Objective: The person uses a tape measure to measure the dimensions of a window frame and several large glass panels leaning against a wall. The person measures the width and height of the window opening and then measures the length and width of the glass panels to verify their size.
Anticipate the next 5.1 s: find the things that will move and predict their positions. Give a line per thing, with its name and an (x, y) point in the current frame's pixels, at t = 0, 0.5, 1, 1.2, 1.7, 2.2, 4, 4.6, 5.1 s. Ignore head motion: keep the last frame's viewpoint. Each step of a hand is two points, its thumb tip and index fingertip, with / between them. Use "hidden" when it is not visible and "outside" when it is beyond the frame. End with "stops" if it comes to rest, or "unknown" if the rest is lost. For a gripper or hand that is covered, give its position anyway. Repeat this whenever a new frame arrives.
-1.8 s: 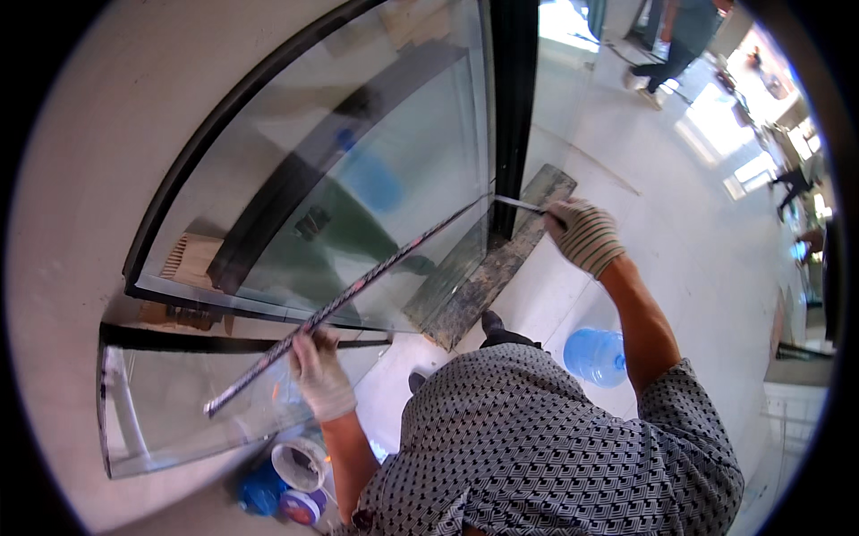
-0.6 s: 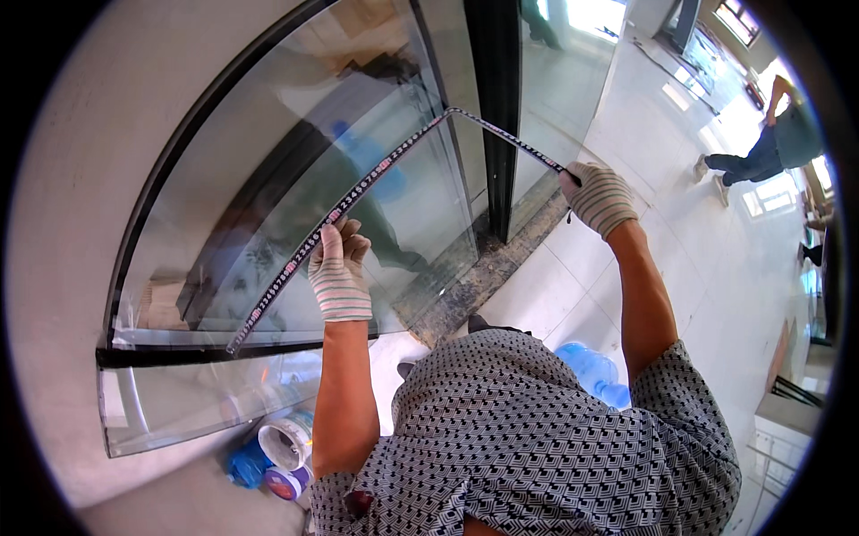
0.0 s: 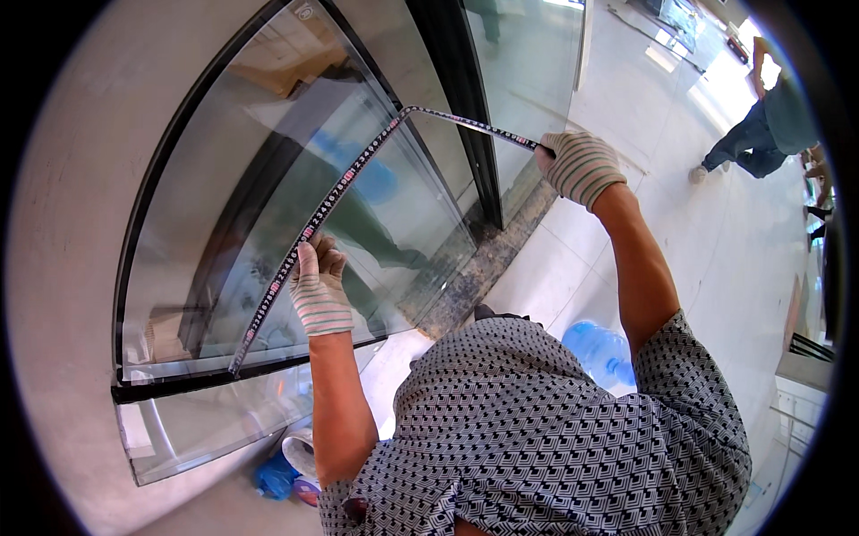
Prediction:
black tape measure: (352, 174) (358, 169) (345, 206) (358, 193) (380, 164) (386, 158) (436, 368) (445, 401) (465, 402)
left hand: (302, 245)/(316, 236) (304, 246)/(318, 238) (315, 250)/(334, 244) (319, 250)/(336, 242) (317, 254)/(326, 246) (314, 253)/(326, 244) (392, 422)/(398, 410) (400, 450)/(404, 440) (418, 461)/(411, 453)
right hand: (546, 150)/(554, 155) (551, 151)/(559, 158) (555, 157)/(565, 160) (560, 158)/(571, 162) (557, 152)/(563, 161) (553, 170)/(556, 177) (525, 351)/(526, 349) (521, 368)/(523, 365) (527, 359)/(527, 354)

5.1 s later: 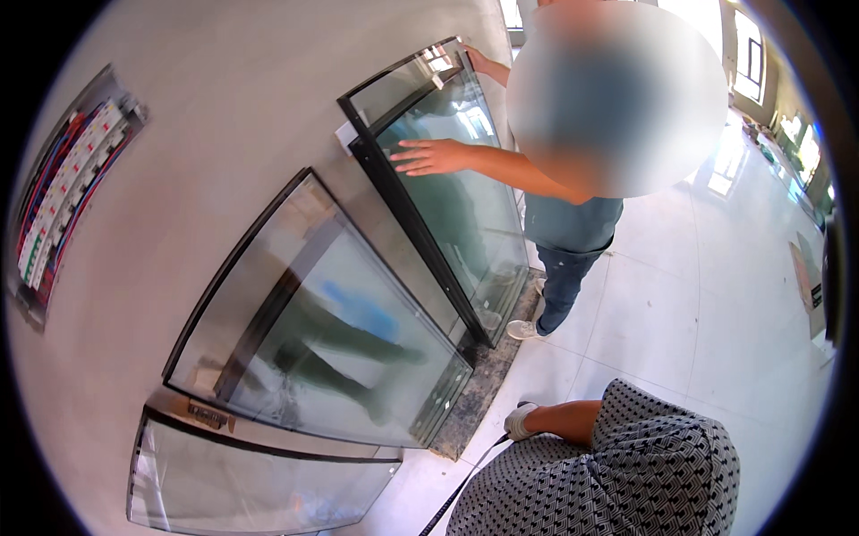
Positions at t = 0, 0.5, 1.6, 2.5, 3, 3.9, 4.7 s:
black tape measure: (463, 482) (473, 443) (441, 343) (469, 305) (445, 326) (446, 380) (478, 234)
left hand: outside (418, 485)/(422, 481) (340, 374)/(360, 362) (403, 363)/(419, 356) (397, 382)/(409, 376) (433, 420)/(441, 412) (456, 272)/(460, 274)
right hand: (513, 434)/(515, 433) (548, 386)/(549, 385) (546, 299)/(548, 300) (471, 206)/(450, 213) (527, 286)/(525, 277) (506, 300)/(510, 302) (518, 208)/(509, 206)

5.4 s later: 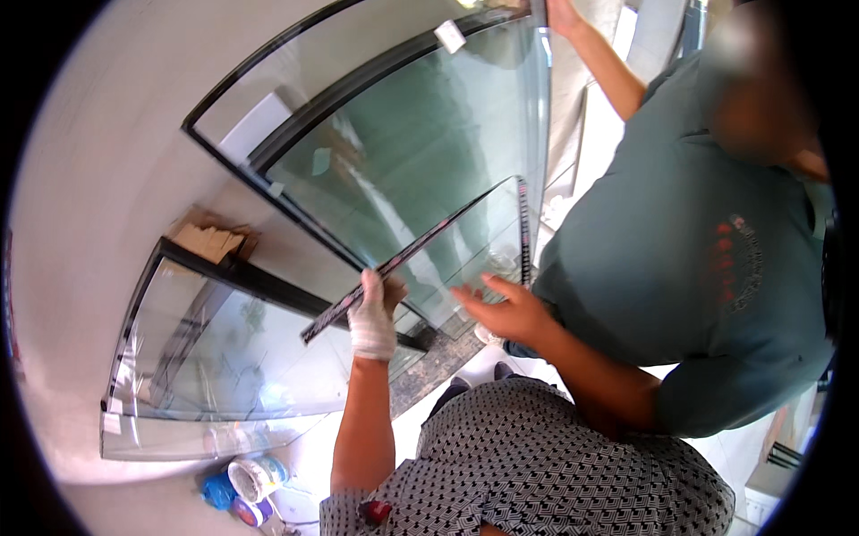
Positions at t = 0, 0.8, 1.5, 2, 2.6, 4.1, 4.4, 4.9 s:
black tape measure: (436, 230) (468, 172) (476, 153) (487, 142) (495, 133) (482, 145) (496, 137) (489, 146)
left hand: (370, 273)/(385, 275) (412, 192)/(432, 205) (400, 193)/(418, 200) (398, 190)/(420, 196) (398, 192)/(417, 196) (392, 202)/(413, 207) stops
right hand: (495, 274)/(459, 285) (551, 243)/(525, 234) (574, 221)/(553, 210) (572, 164)/(578, 161) (601, 154)/(600, 156) (604, 144)/(606, 151) (607, 144)/(608, 154) (605, 153)/(608, 159)

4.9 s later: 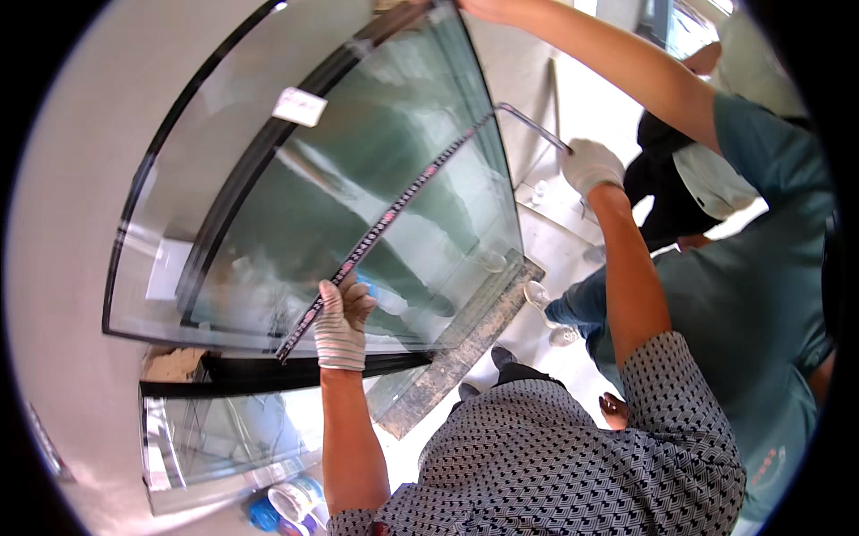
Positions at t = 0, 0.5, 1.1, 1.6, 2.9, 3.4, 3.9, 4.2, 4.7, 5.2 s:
black tape measure: (416, 186) (414, 368) (466, 466) (425, 492) outside outside outside outside outside outside
left hand: (324, 287)/(353, 279) (389, 416)/(407, 406) (451, 505)/(456, 491) outside outside outside outside outside outside outside
right hand: (567, 151)/(574, 155) (538, 294)/(540, 294) (487, 377)/(485, 369) (447, 441)/(447, 433) outside outside outside outside outside outside

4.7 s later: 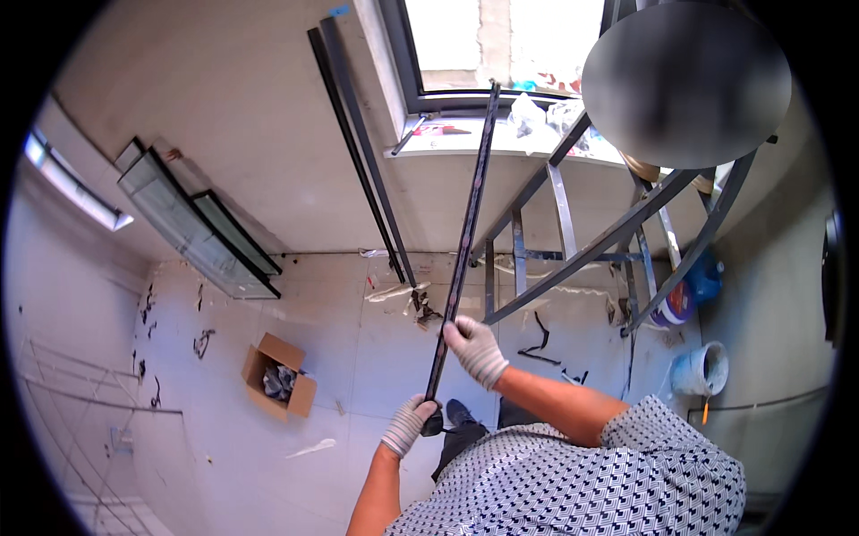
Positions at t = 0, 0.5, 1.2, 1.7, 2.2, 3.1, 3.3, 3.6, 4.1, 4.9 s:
black tape measure: (464, 248) (432, 179) (436, 109) (443, 98) (438, 70) (440, 71) (442, 68) (447, 69) (434, 70) (431, 70)
left hand: (433, 403)/(439, 404) (307, 334)/(313, 341) (278, 194)/(277, 202) (286, 169)/(287, 179) (333, 144)/(338, 159) (358, 159)/(362, 173) (368, 152)/(372, 164) (371, 155)/(376, 166) stops
right hand: (447, 327)/(446, 336) (447, 153)/(443, 162) (487, 89)/(484, 95) (506, 93)/(502, 99) (517, 80)/(515, 84) (506, 78)/(504, 82) (503, 79)/(501, 82) (497, 79)/(494, 82) stops

